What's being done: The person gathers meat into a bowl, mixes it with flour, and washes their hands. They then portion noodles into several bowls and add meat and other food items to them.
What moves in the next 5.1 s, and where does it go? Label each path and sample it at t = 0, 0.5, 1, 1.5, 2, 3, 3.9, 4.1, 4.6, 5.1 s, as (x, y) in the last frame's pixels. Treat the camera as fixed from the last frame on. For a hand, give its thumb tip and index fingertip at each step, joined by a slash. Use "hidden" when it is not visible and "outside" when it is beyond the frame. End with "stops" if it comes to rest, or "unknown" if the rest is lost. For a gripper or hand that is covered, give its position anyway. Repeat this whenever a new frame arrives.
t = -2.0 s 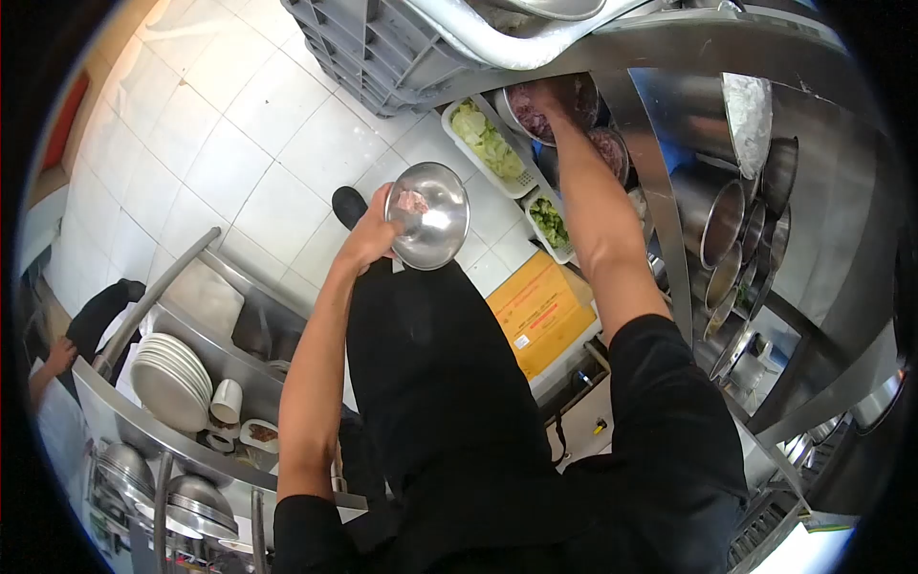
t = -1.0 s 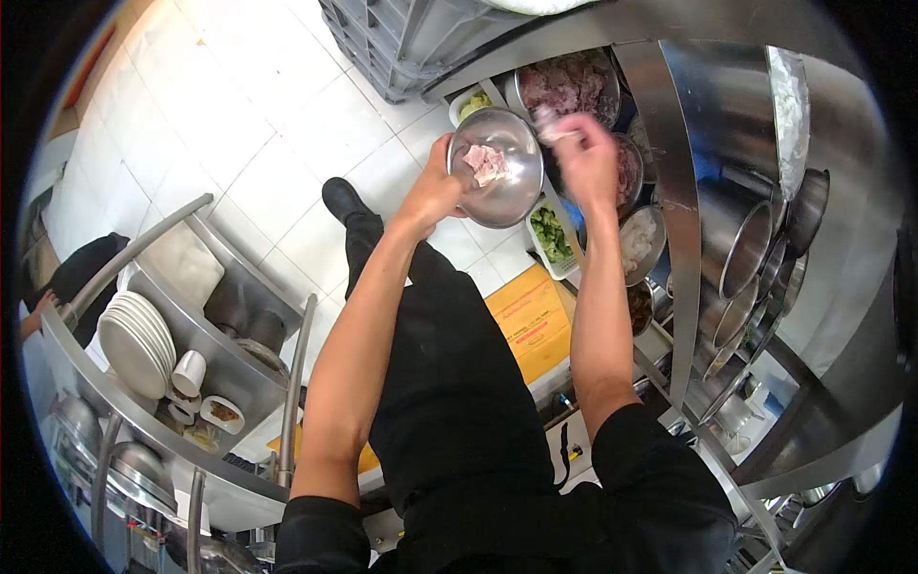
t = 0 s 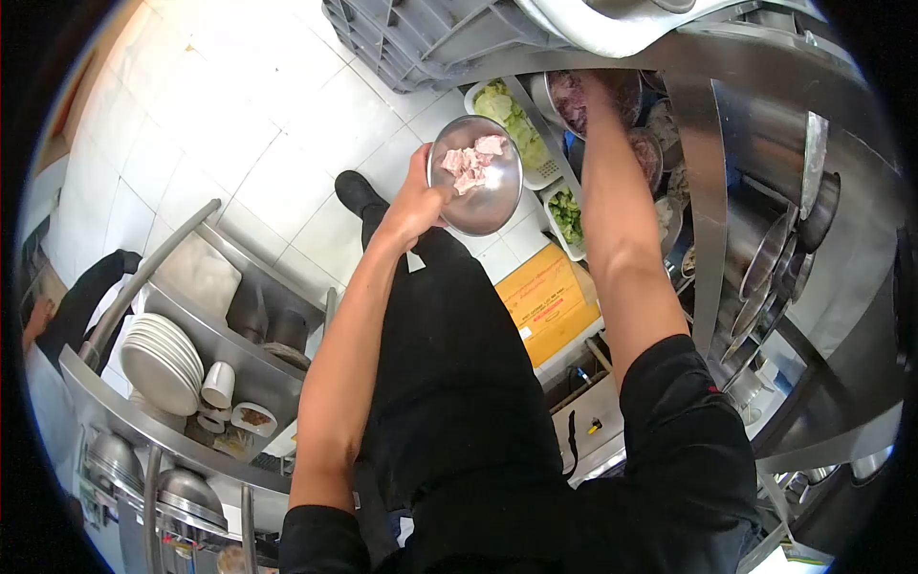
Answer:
steel mixing bowl: (475, 175) (499, 173) (518, 186) (516, 188) (516, 178) (507, 181) (477, 170) (533, 252) (696, 415) (651, 407)
raw meat pieces: (472, 162) (497, 162) (522, 175) (517, 177) (516, 166) (518, 169) (479, 156) (542, 237) (707, 405) (651, 405)
left hand: (453, 189)/(431, 148) (478, 189)/(457, 143) (498, 203)/(473, 156) (493, 206)/(473, 159) (493, 194)/(474, 147) (474, 208)/(465, 151) (451, 205)/(427, 152) (491, 300)/(472, 216) unknown
right hand: (581, 43)/(595, 31) (554, 132)/(563, 115) (587, 62)/(605, 40) (624, 103)/(626, 94) (652, 120)/(638, 117) (591, 73)/(605, 61) (573, 212)/(578, 207) (607, 278)/(615, 247) (701, 446)/(713, 429) (640, 447)/(652, 435)

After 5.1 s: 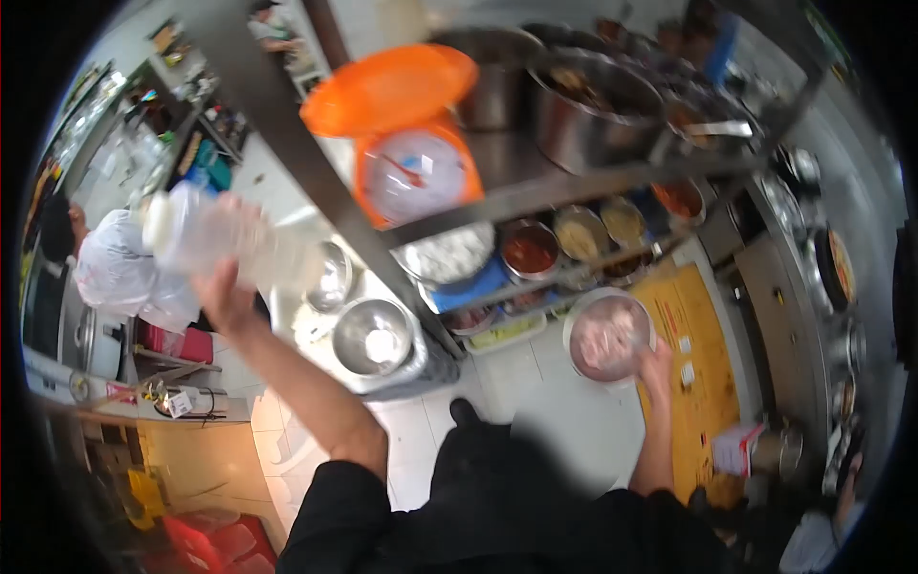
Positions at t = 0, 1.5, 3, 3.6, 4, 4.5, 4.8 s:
steel mixing bowl: (608, 336) (460, 405) (442, 386) (469, 380) (530, 354) (511, 371) (504, 368)
raw meat pieces: (607, 336) (457, 400) (434, 392) (460, 387) (528, 360) (503, 371) (489, 376)
translucent squeeze bottle: (229, 241) (317, 35) (346, 85) stops
left hand: (231, 263)/(212, 203) (341, 38)/(321, 23) (413, 403)/(419, 360) (443, 395)/(449, 354) (507, 373)/(512, 338) (487, 389)/(484, 349) (481, 388)/(482, 352)
right hand: (641, 344)/(640, 331) (506, 415)/(507, 414) (460, 258)/(456, 246) (501, 228)/(502, 223) (542, 351)/(525, 329) (510, 376)/(500, 350) (504, 383)/(487, 362)

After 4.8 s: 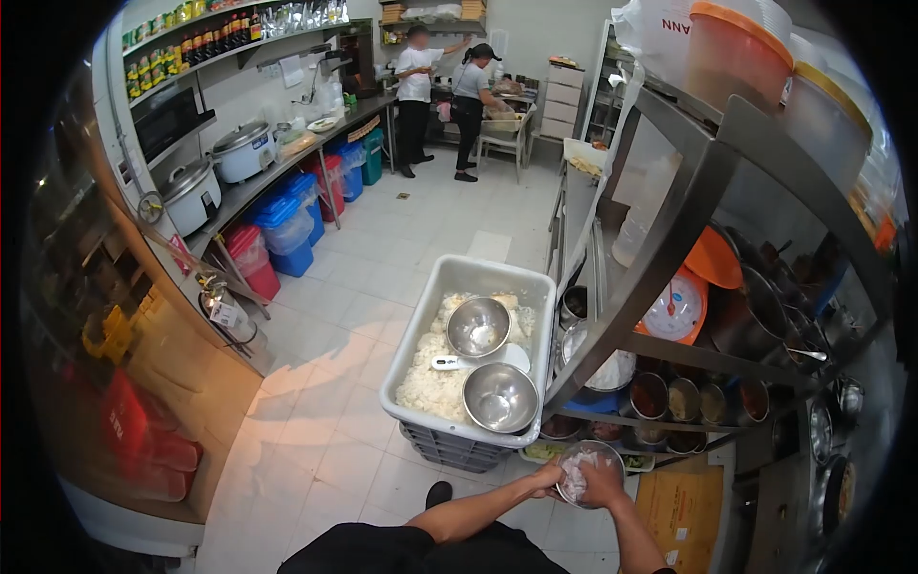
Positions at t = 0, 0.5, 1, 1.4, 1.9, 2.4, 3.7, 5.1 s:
steel mixing bowl: (590, 475) (592, 476) (573, 473) (571, 478) (589, 480) (580, 469) (591, 470) (305, 569)
raw meat pieces: (577, 476) (576, 473) (570, 475) (570, 478) (583, 483) (595, 467) (589, 472) outside
left hand: (566, 482)/(575, 456) (569, 481)/(571, 454) (560, 477)/(568, 451) (553, 486)/(564, 460) (568, 482)/(578, 456) (563, 469)/(571, 459) (569, 476)/(581, 446) (313, 557)/(319, 572)
right hand: (588, 486)/(585, 464) (578, 483)/(587, 459) (575, 486)/(589, 461) (579, 483)/(588, 464) (577, 484)/(592, 466) (606, 477)/(606, 456) (591, 375)/(584, 368) (287, 573)/outside

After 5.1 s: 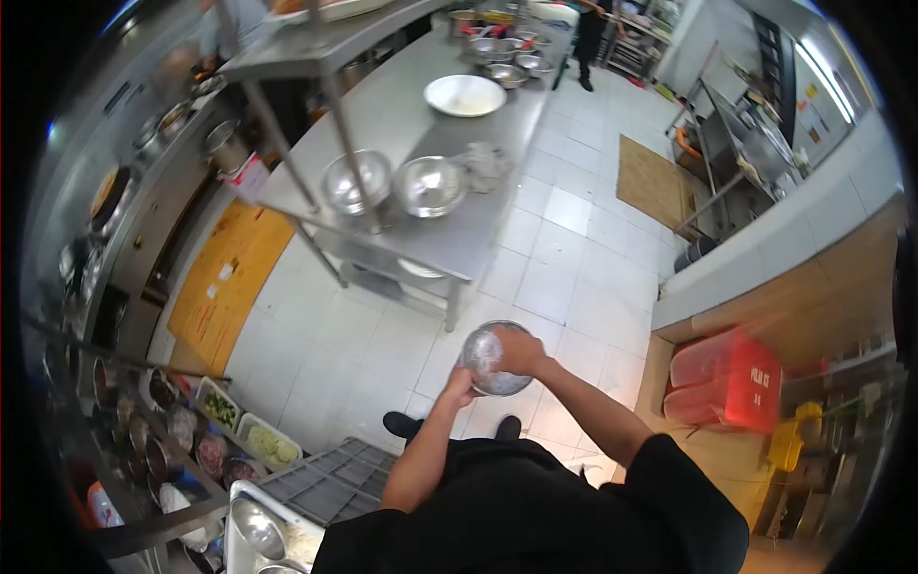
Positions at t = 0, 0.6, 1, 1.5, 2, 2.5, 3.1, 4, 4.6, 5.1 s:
steel mixing bowl: (498, 357) (623, 259) (648, 150) (613, 95) (529, 28) (512, 19) hidden hidden hidden hidden
raw meat pieces: (489, 353) (623, 258) (649, 154) (610, 93) (529, 28) (513, 20) hidden hidden hidden hidden
small steel bowl: hidden hidden (517, 9) (517, 9) (517, 9) (518, 9) (559, 2) hidden hidden hidden
left hand: (479, 380)/(480, 358) (612, 260)/(608, 244) (644, 146)/(637, 139) (611, 86)/(605, 86) (539, 23)/(533, 24) (525, 17)/(516, 14) (565, 6)/(561, 8) (762, 146)/(769, 147) (750, 147)/(749, 153) (751, 147)/(752, 152)
right hand: (495, 362)/(502, 338) (652, 231)/(651, 221) (665, 129)/(664, 128) (618, 84)/(615, 82) (596, 34)/(595, 36) (629, 62)/(628, 62) (668, 75)/(666, 75) (744, 126)/(743, 127) (755, 147)/(751, 147) (748, 153)/(746, 154)

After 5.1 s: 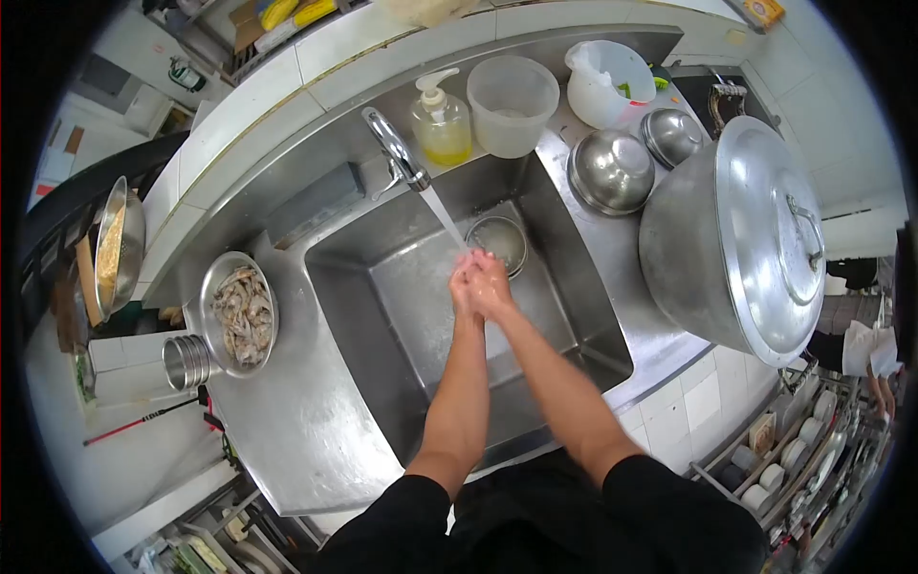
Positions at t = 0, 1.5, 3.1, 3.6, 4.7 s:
steel mixing bowl: hidden hidden hidden (876, 405) (871, 429)
left hand: (456, 253)/(473, 241) (500, 284)/(486, 290) (815, 291)/(811, 292) (830, 287)/(830, 291) (844, 327)/(840, 325)
right hand: (463, 248)/(463, 253) (576, 369)/(572, 364) (795, 407)/(794, 409) (849, 385)/(846, 388) (866, 437)/(866, 437)

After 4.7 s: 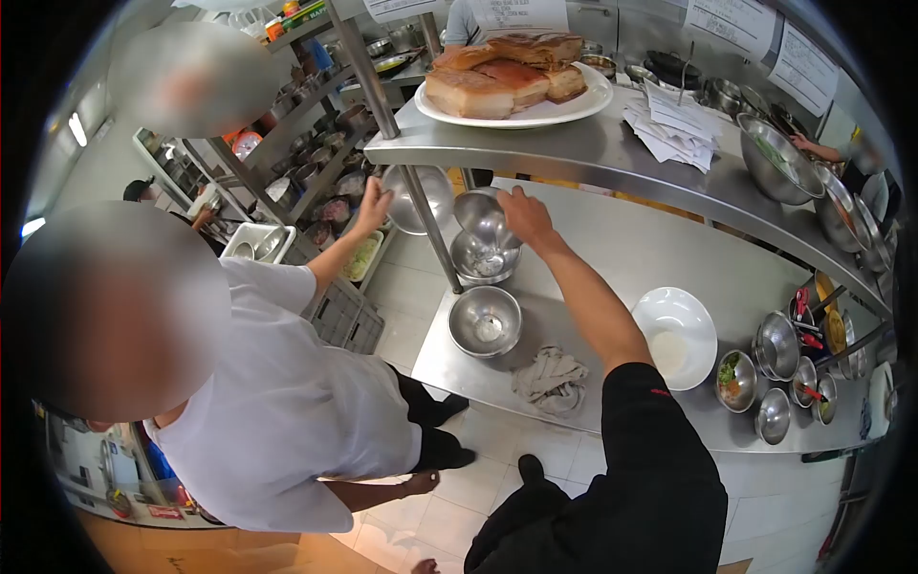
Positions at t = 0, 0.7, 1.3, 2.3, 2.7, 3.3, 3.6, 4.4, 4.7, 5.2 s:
steel mixing bowl: (485, 215) outside outside (594, 531) (590, 496) (587, 479) (595, 478) stops
pale food pieces: hidden hidden hidden hidden hidden (597, 414) (594, 470) stops
left hand: (431, 557)/(431, 553) (461, 543)/(464, 525) outside (575, 547)/(562, 539) (581, 503)/(575, 493) (571, 480)/(567, 471) (580, 476)/(578, 469) stops
right hand: (510, 207)/(507, 203) (519, 559)/(528, 561) (622, 570)/(614, 557) (647, 500)/(645, 497) (606, 445)/(605, 441) (600, 415)/(599, 408) (605, 436)/(603, 427) (620, 424)/(618, 424) (607, 428)/(607, 421) (598, 437)/(592, 428)

